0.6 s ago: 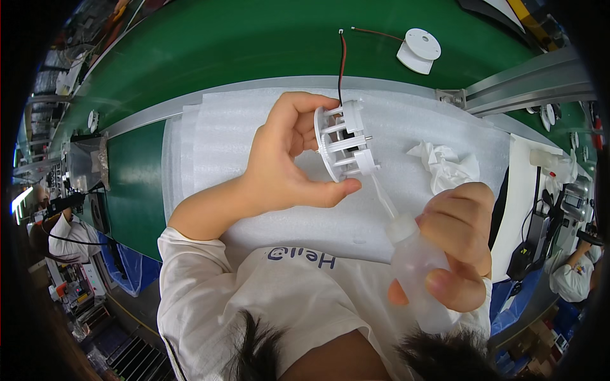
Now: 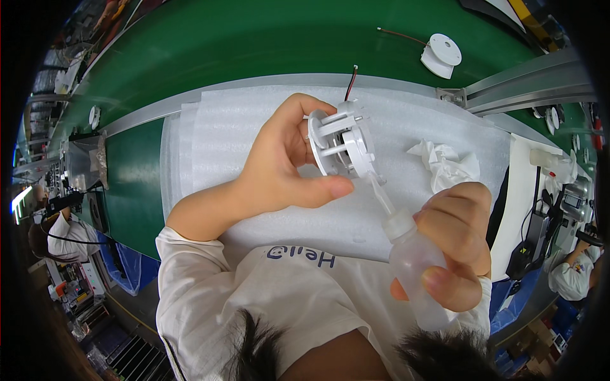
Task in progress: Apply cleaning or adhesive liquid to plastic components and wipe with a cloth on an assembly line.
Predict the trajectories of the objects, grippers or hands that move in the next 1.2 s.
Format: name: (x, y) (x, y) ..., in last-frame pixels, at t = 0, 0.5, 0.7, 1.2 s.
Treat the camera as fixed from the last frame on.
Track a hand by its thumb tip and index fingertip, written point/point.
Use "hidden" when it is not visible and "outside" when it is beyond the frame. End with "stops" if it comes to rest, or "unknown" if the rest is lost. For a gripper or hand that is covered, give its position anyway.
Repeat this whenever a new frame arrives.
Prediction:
white plastic motor assembly with wire: (342, 142) (332, 133) (331, 132) (327, 124)
left hand: (348, 194)/(338, 117) (325, 160)/(336, 118) (323, 154)/(340, 118) (304, 129)/(349, 119)

